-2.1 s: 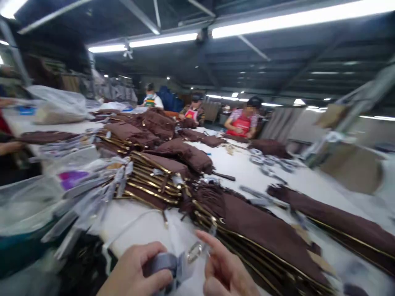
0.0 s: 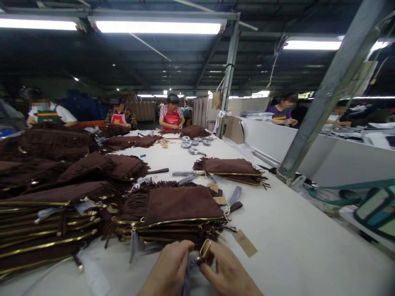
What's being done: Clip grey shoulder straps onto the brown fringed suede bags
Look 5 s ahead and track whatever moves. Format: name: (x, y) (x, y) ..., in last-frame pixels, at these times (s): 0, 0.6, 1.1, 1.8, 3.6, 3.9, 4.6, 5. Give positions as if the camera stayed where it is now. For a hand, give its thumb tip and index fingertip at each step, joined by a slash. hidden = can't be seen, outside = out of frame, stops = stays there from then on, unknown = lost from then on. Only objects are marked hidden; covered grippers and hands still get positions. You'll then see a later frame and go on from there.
coiled grey shoulder strap: (190, 273) (200, 263) (217, 244) (217, 244) (217, 244) (217, 244) (217, 244) (224, 246)
left hand: (186, 253)/(196, 256) (184, 220)/(187, 218) (182, 187)/(182, 194) (193, 209)/(201, 205) (201, 197)/(202, 202) (202, 199)/(204, 204) (201, 202)/(207, 203) (215, 221)/(217, 226)
right hand: (206, 259)/(202, 260) (216, 235)/(216, 245) (209, 224)/(203, 229) (214, 211)/(214, 220) (217, 218)/(223, 225) (214, 215)/(215, 222) (211, 212)/(211, 217) (228, 202)/(227, 203)

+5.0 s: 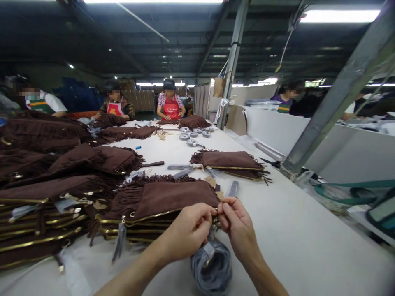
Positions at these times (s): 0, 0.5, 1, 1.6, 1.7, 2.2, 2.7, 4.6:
coiled grey shoulder strap: (211, 266) (206, 262) (205, 260) (211, 259) (211, 261) (215, 266) (217, 265) hidden
left hand: (206, 225)/(209, 231) (212, 228)/(210, 229) (208, 219)/(209, 220) (217, 228)/(214, 213) (215, 226)/(215, 217) (214, 223)/(217, 225) (217, 223)/(216, 238) (179, 191)/(178, 198)
right hand: (223, 203)/(223, 203) (223, 206)/(218, 210) (213, 218)/(214, 222) (225, 218)/(221, 221) (226, 218)/(223, 221) (225, 223)/(222, 223) (224, 223)/(220, 226) unknown

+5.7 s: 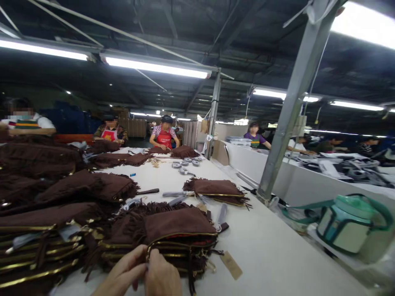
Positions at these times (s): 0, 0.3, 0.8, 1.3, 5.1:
brown fringed suede bag: (170, 224) (168, 228) (172, 229) (169, 229) (217, 189)
left hand: (152, 263)/(151, 264) (157, 263)/(154, 265) (149, 266)/(143, 281) (142, 259)/(144, 267) outside/(122, 293)
right hand: (153, 272)/(149, 261) (163, 277)/(156, 276) (168, 275)/(160, 276) (226, 226)/(222, 230) unknown

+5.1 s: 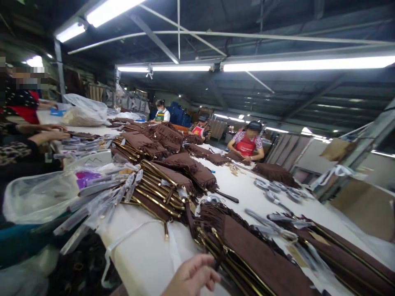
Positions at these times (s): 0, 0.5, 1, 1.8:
brown fringed suede bag: (253, 251) (253, 251) (261, 254) (260, 248)
left hand: (206, 265)/(212, 269) (251, 278)/outside (267, 265)/(264, 265) (237, 240)/(243, 247)

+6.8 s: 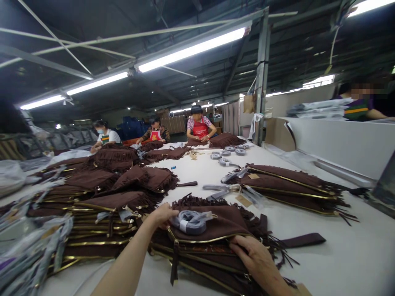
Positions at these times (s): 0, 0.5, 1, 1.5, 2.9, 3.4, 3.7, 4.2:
coiled grey shoulder strap: (190, 221) (197, 216) (195, 220) stops
left hand: (176, 213)/(174, 216) (191, 198)/(195, 199) (225, 222)/(225, 227) (229, 235)/(234, 229) (223, 220)/(227, 225) (230, 226)/(231, 228) (232, 235)/(231, 231) (234, 236)/(233, 234)
right hand: (230, 242)/(229, 248) (231, 244)/(232, 252) (234, 234)/(235, 246) (233, 234)/(235, 246) (265, 268)/(259, 272) (238, 233)/(238, 237) (239, 236)/(239, 234) (237, 233)/(236, 237)

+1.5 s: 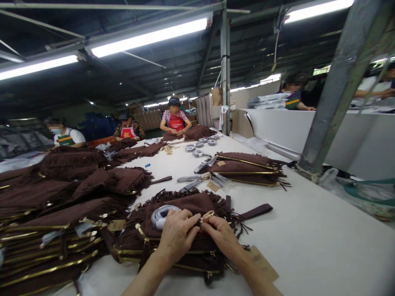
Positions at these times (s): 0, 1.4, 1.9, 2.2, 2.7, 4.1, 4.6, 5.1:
brown fringed suede bag: (182, 214) (182, 214) (182, 214) (182, 214) (182, 214) (179, 216) (180, 210) (177, 207)
coiled grey shoulder strap: (165, 216) (162, 214) (161, 216) (163, 216) (163, 216) (186, 197) (173, 228) hidden
left hand: (197, 224)/(202, 217) (192, 211)/(196, 215) (197, 215)/(199, 217) (199, 223)/(199, 219) (201, 224)/(200, 222) (167, 234)/(171, 236) (162, 208)/(164, 213) (168, 222)/(170, 227)
right hand: (201, 222)/(203, 232) (228, 244)/(224, 249) (203, 220)/(204, 223) (205, 223)/(206, 220) (203, 221)/(204, 224) (187, 204)/(186, 208) (188, 241)/(185, 247) (174, 216)/(175, 217)

